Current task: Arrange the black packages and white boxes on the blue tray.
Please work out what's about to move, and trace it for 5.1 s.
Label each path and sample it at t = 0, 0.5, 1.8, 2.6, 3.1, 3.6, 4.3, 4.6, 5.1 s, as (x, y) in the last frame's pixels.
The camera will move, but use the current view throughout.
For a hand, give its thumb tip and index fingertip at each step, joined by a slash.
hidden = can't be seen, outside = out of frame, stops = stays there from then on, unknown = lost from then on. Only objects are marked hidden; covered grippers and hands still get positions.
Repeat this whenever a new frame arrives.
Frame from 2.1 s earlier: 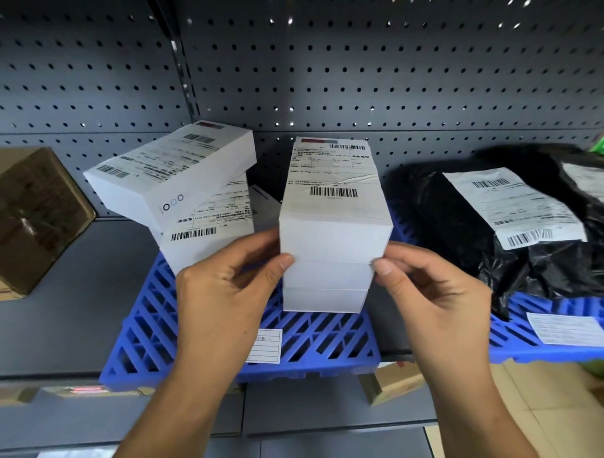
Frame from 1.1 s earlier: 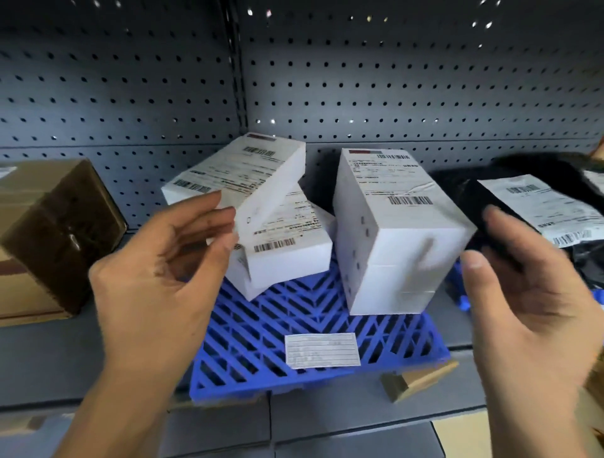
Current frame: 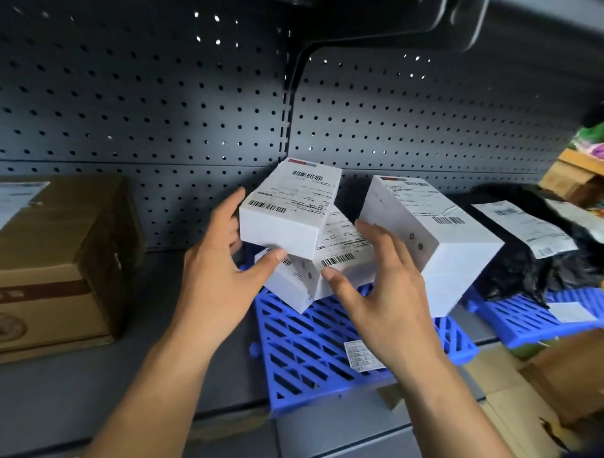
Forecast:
stack of white boxes: (304, 227) (311, 231) (314, 234) (307, 235) (309, 239) (310, 241) (317, 249) (316, 250) (309, 251)
left hand: (282, 255)/(245, 191) (295, 277)/(280, 214) (263, 257)/(274, 212) (267, 280)/(278, 254) (273, 300)/(277, 265) (285, 302)/(287, 269) (299, 318)/(292, 287) (305, 323)/(287, 280) (323, 323)/(297, 268)
right hand: (328, 269)/(357, 222) (339, 279)/(357, 240) (347, 274)/(349, 263) (330, 297)/(334, 266) (343, 300)/(338, 279) (354, 298)/(347, 286) (367, 305)/(361, 300) (383, 308)/(380, 298) (479, 285)/(504, 255)

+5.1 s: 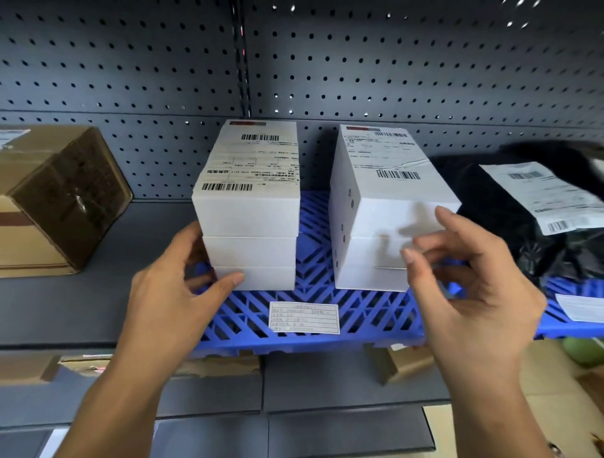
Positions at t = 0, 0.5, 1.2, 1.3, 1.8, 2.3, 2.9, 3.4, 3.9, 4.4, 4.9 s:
stack of white boxes: (387, 206) (391, 207) (380, 205) (377, 205) (364, 204) (358, 203) (355, 202) (356, 202) (359, 202) (360, 205) (354, 205)
stack of white boxes: (250, 204) (250, 204) (249, 204) (249, 204) (254, 202) (258, 201) stops
left hand: (239, 277)/(215, 218) (247, 280)/(213, 211) (243, 278)/(212, 212) (243, 278)/(214, 212) (244, 275)/(219, 212) (248, 274)/(222, 211) (240, 276)/(216, 212) (239, 276)/(220, 214) (235, 277)/(222, 216) (229, 280)/(221, 220) (233, 274)/(235, 230)
right hand: (415, 252)/(445, 216) (385, 278)/(433, 213) (388, 281)/(404, 224) (385, 281)/(403, 222) (375, 280)/(392, 219) (370, 279)/(388, 215) (364, 276)/(382, 213) (368, 276)/(386, 216) (369, 276)/(385, 221) stops

